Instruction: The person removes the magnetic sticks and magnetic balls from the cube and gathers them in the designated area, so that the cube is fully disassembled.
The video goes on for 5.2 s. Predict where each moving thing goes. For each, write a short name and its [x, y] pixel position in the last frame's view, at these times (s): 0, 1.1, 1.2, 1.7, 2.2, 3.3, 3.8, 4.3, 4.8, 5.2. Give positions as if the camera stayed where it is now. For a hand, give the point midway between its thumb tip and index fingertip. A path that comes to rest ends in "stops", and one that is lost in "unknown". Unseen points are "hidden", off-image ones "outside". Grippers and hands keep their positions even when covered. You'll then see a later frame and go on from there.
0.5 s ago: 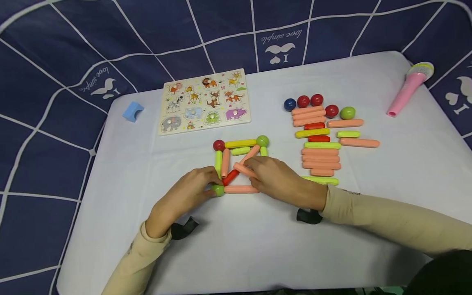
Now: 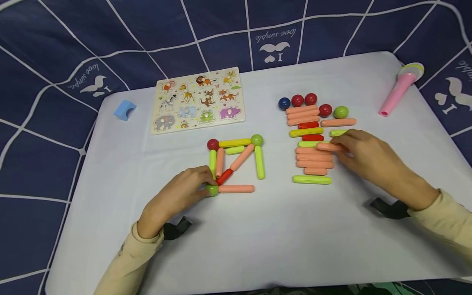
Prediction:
long pink magnetic stick: [333, 147] [358, 148] stops
long pink magnetic stick: [237, 188] [237, 188] [237, 188] [232, 190] [234, 191] [352, 155] stops
long lime magnetic stick: [260, 162] [260, 162] [260, 162] [260, 162] [260, 162] [260, 162] [260, 162] [262, 153] [265, 151] [322, 156]
right hand: [334, 151] [313, 165] [289, 174] [232, 194] [236, 191] [362, 160] [275, 157] [263, 154] [264, 152] [317, 160]

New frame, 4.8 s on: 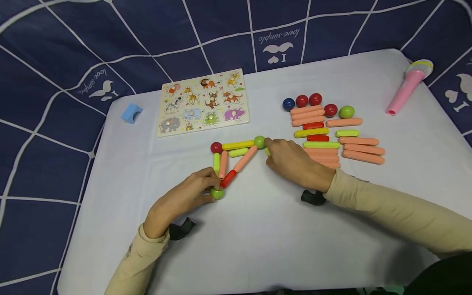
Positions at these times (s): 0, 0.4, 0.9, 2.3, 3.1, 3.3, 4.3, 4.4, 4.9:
long lime magnetic stick: [268, 152] [326, 157] [352, 162] [358, 168] stops
green magnetic ball: [260, 142] [260, 142] [260, 142] [260, 142] hidden hidden [360, 110] stops
long pink magnetic stick: [246, 159] [246, 159] [246, 159] [246, 159] [246, 159] [246, 159] [246, 159] [246, 159] [242, 170]
right hand: [268, 153] [322, 161] [351, 164] [222, 169] [254, 147] [262, 144] [360, 100] [352, 97] [239, 170]

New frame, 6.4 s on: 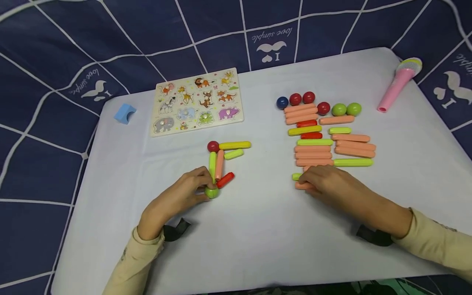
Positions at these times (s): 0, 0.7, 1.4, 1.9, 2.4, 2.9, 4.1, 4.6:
short red magnetic stick: [226, 179] [226, 179] [223, 187] [242, 190] [338, 168] [338, 171] hidden [340, 170]
short lime magnetic stick: [234, 154] [234, 154] [234, 154] [234, 154] [234, 154] [234, 154] [285, 150] [352, 175]
right hand: [302, 189] [268, 187] [224, 186] [246, 188] [340, 175] [335, 174] [283, 155] [353, 180]

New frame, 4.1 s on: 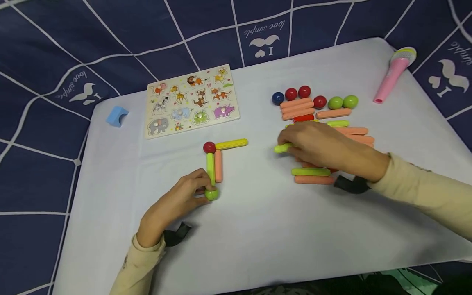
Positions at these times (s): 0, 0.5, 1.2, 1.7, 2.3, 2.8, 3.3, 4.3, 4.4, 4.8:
short lime magnetic stick: [284, 148] [352, 170] hidden hidden hidden [350, 170] stops
long pink magnetic stick: [218, 166] [218, 166] [218, 166] [218, 171] [273, 166] [361, 178] [360, 181] hidden hidden hidden
long yellow magnetic stick: [232, 144] [232, 144] [232, 144] [232, 144] [232, 144] [232, 144] [232, 144] [217, 148] [219, 147] [229, 152]
right hand: [282, 153] [352, 175] [297, 171] [218, 168] [276, 167] [366, 180] [362, 177] [216, 146] [216, 145] [228, 154]

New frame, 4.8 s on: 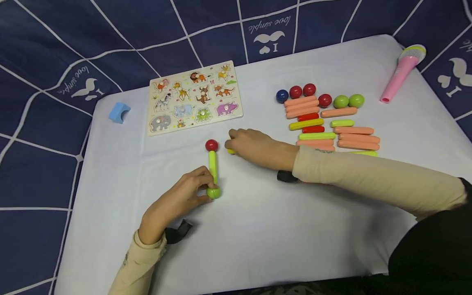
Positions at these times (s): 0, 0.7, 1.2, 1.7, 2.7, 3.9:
long yellow magnetic stick: [232, 151] [303, 189] [308, 188] [313, 188] [323, 187] [323, 187]
red magnetic ball: [212, 146] [212, 146] [212, 145] [250, 164] [348, 117] [364, 115]
long lime magnetic stick: [212, 167] [212, 167] [213, 167] [231, 181] [237, 190] [232, 194]
right hand: [231, 152] [302, 193] [303, 191] [258, 170] [341, 120] [240, 194]

